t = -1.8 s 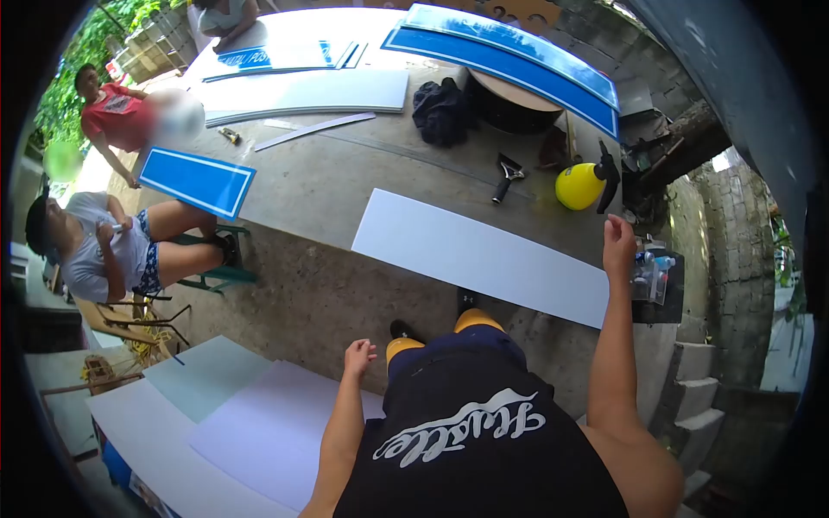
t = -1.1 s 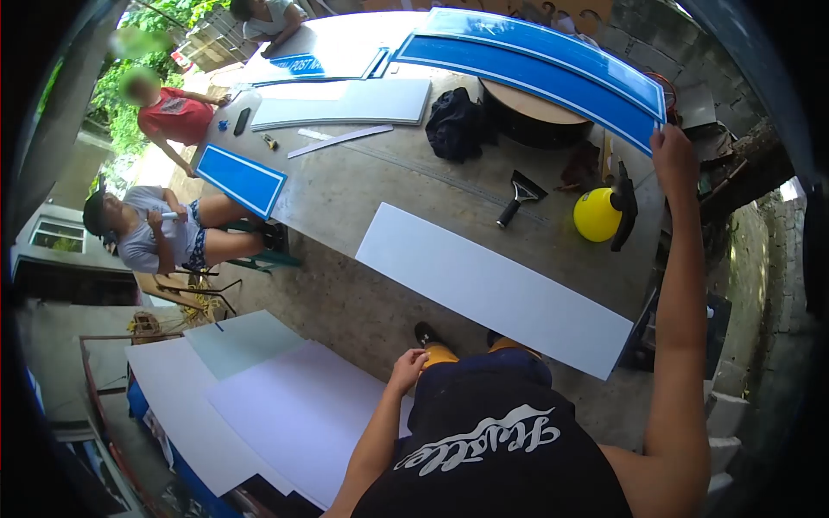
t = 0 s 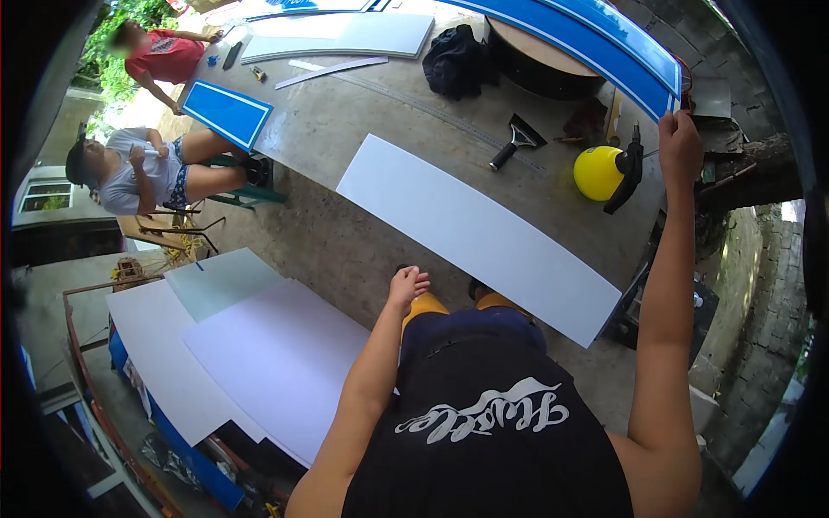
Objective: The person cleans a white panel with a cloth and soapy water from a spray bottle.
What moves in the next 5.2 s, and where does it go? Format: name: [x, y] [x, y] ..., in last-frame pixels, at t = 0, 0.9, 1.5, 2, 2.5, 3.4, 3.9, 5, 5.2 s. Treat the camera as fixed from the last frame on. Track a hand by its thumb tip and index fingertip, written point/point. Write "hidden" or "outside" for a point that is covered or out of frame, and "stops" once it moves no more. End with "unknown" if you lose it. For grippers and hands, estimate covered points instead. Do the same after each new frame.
yellow pump spray bottle: [601, 174] [601, 174] [601, 174] [601, 174] [603, 169] [459, 319] [445, 308] [521, 376] [559, 402]
left hand: [416, 267]/[418, 268] [454, 252]/[449, 259] [454, 252]/[451, 258] [421, 283]/[416, 285] [396, 305]/[395, 304] [340, 367]/[343, 366] [334, 377]/[338, 375] [353, 362]/[355, 359] [375, 359]/[376, 356]
right hand: [660, 115]/[667, 125] [654, 123]/[661, 128] [646, 120]/[654, 130] [682, 156]/[675, 157] [633, 169]/[616, 175] [448, 292]/[453, 317] [415, 281]/[423, 304] [531, 361]/[523, 377] [581, 390]/[567, 403]

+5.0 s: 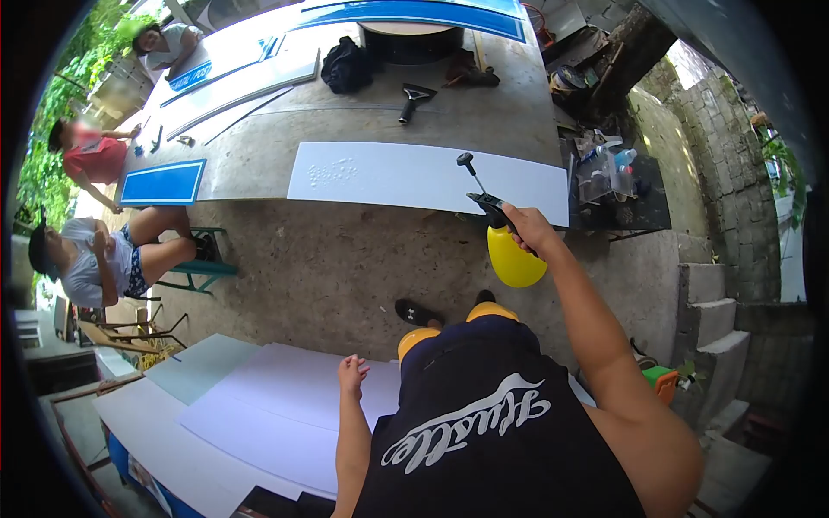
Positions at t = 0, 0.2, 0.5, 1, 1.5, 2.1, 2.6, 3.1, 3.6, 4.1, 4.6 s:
yellow pump spray bottle: [514, 251] [569, 261] [601, 266] [518, 234] [557, 245] [619, 271] [584, 262] [424, 213] [364, 192] [460, 107] [482, 94]
left hand: [355, 356]/[356, 356] [374, 336]/[374, 335] [430, 335]/[429, 335] [401, 352]/[400, 352] [407, 340]/[405, 341] [441, 320]/[438, 319] [430, 345]/[429, 346] [369, 316]/[372, 317] [340, 298]/[340, 299] [330, 233]/[312, 226] [319, 204]/[300, 197]
right hand: [506, 204]/[512, 231] [571, 218]/[570, 243] [603, 227]/[601, 250] [511, 189]/[513, 215] [559, 199]/[558, 227] [630, 233]/[625, 255] [584, 227]/[587, 250] [396, 178]/[416, 201] [342, 156]/[360, 176] [474, 86]/[477, 90] [498, 81]/[500, 84]

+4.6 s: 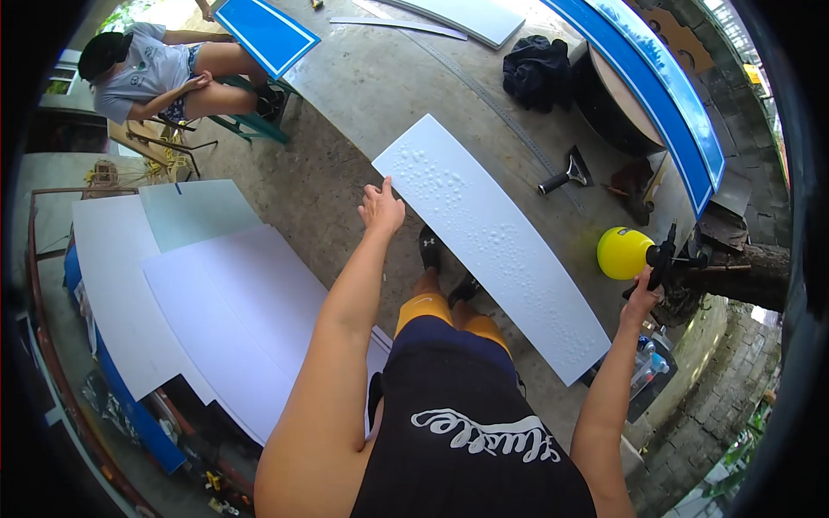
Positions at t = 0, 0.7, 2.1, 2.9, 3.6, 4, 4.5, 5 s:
left hand: [398, 203]/[386, 178] [394, 204]/[388, 177] [399, 218]/[388, 183] [441, 152]/[435, 118] [450, 181]/[452, 146] [417, 159]/[420, 126] [458, 180]/[461, 146] [522, 269]/[534, 234]
right hand: [649, 267]/[647, 269] [642, 274]/[640, 277] [640, 274]/[639, 278] [640, 273]/[639, 276] [640, 275]/[640, 278] [639, 275]/[640, 278] [639, 273]/[638, 274] [633, 284]/[635, 282]

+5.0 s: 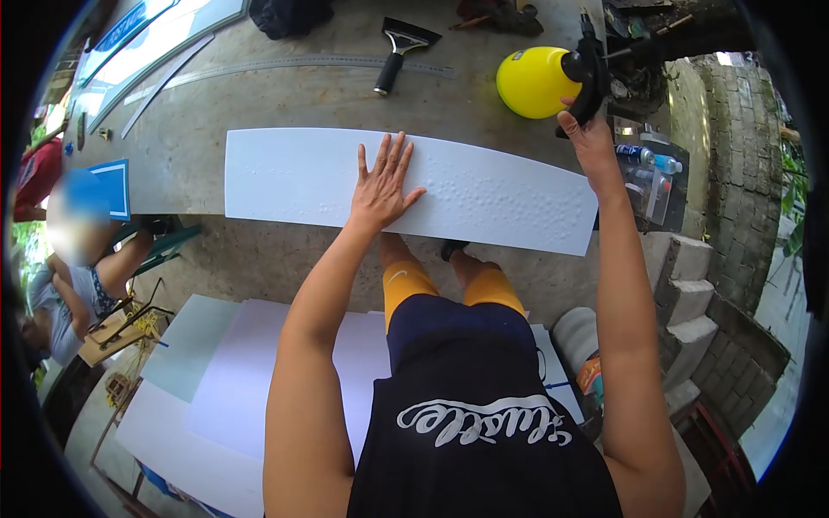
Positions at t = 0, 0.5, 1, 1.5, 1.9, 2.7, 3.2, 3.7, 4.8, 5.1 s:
left hand: [425, 188]/[408, 143] [539, 224]/[537, 184] [433, 223]/[407, 188] [422, 223]/[400, 191] [423, 224]/[399, 199] [579, 235]/[579, 197] [547, 208]/[538, 169] [597, 235]/[608, 204] [519, 202]/[510, 163] [431, 188]/[412, 150]
right hand: [563, 114]/[567, 107] [629, 270]/[627, 265] [580, 300]/[578, 299] [561, 302]/[560, 304] [568, 303]/[565, 306] [575, 329]/[568, 333] [572, 325]/[565, 329] [570, 340]/[562, 343] [567, 321]/[560, 325] [561, 303]/[556, 308]

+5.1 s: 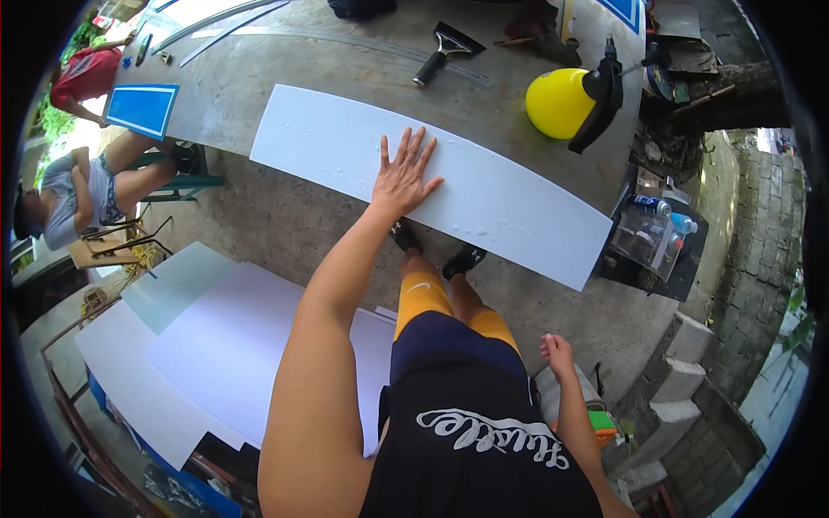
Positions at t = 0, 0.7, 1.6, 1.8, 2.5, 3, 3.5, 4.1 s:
left hand: [442, 178]/[433, 139] [320, 134]/[306, 105] [370, 197]/[369, 158] [367, 198]/[365, 161] [316, 116]/[306, 90] [285, 129]/[270, 107] [270, 174]/[254, 158] [358, 228]/[329, 199]
right hand: [547, 335]/[541, 340] [480, 297]/[478, 304] [472, 292]/[471, 300] [463, 286]/[464, 293] [453, 284]/[453, 291] [451, 280]/[453, 288] [453, 278]/[457, 285] [493, 294]/[496, 293]

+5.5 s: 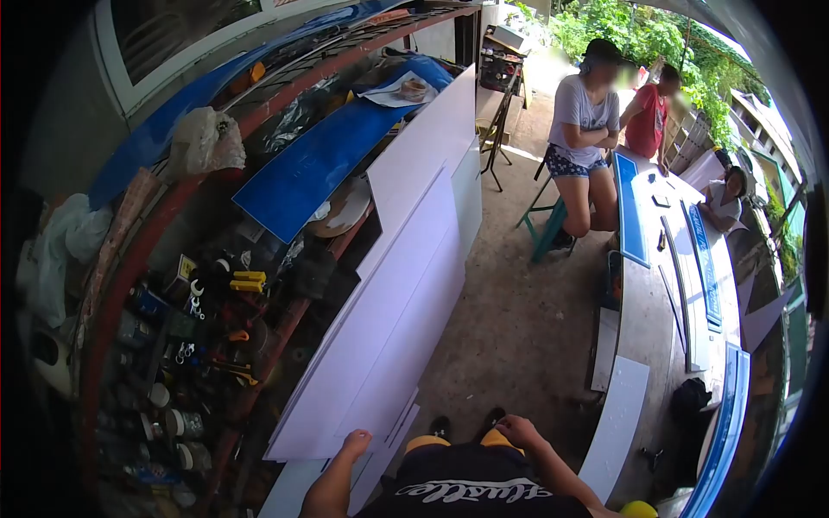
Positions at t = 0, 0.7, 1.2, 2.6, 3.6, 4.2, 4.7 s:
dark navy cloth: [690, 398] [690, 398] [690, 398] [612, 234] [632, 237] [653, 264] [685, 337]
left hand: [372, 435]/[368, 435] [437, 364]/[432, 363] [477, 336]/[470, 334] [609, 210]/[610, 218] [628, 229]/[627, 223] [646, 267]/[653, 257] [557, 278]/[553, 273]
right hand: [497, 427]/[501, 425] [582, 377]/[582, 379] [652, 438]/[653, 440] [621, 256]/[629, 244] [633, 234]/[635, 231] [666, 257]/[662, 260] [708, 316]/[709, 321]

